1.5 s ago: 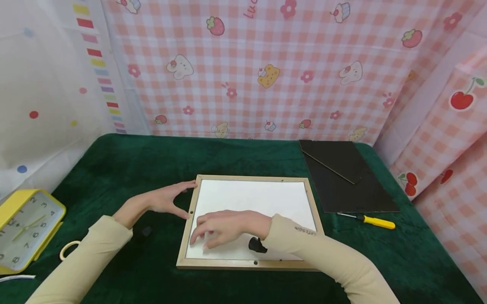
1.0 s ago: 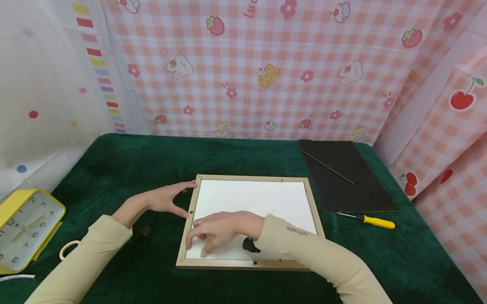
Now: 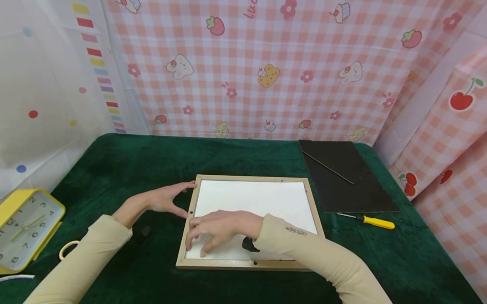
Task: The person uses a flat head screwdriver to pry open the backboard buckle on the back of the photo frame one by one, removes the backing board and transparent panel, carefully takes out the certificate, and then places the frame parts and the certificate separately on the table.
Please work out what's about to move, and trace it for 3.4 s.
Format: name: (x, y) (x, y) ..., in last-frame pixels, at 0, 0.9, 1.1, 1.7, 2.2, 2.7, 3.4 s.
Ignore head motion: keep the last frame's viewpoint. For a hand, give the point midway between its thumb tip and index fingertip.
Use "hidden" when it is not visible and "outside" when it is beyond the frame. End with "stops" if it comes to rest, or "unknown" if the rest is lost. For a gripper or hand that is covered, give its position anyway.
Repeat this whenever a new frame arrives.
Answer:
pink-bordered paper certificate: (255, 208) (256, 207) (256, 207) (264, 205) (279, 202) (322, 169) (335, 113)
right hand: (197, 248) (196, 245) (196, 243) (215, 215) (285, 174) (356, 135) (395, 100)

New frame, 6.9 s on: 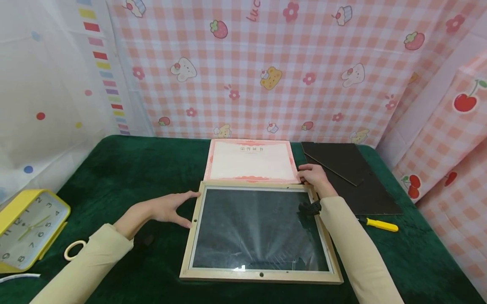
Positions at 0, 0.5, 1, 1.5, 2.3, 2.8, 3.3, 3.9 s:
right hand: (295, 169) (294, 169) (266, 180) (234, 236) (226, 274) (229, 269) (228, 269) (201, 261)

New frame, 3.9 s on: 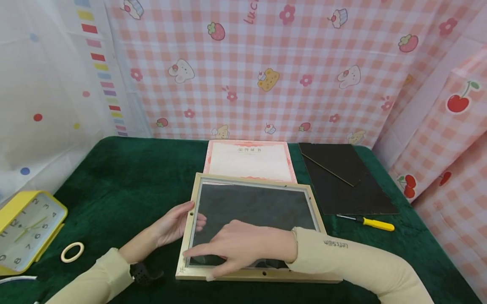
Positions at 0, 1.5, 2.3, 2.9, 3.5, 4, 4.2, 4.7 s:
transparent plastic panel: (256, 219) (304, 188) (318, 177) (295, 165) (257, 156) (220, 158) (202, 159) (183, 160)
left hand: (201, 199) (198, 212) (196, 214) (195, 209) stops
right hand: (199, 261) (290, 158) (367, 114) (364, 129) (321, 149) (279, 156) (262, 157) (237, 157)

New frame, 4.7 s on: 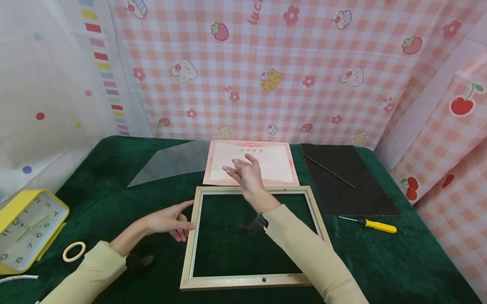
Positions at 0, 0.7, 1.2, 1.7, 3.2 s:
transparent plastic panel: (186, 160) (172, 163) (163, 160) (157, 158) (152, 165)
right hand: (239, 157) (221, 157) (205, 161) (198, 161) (216, 166)

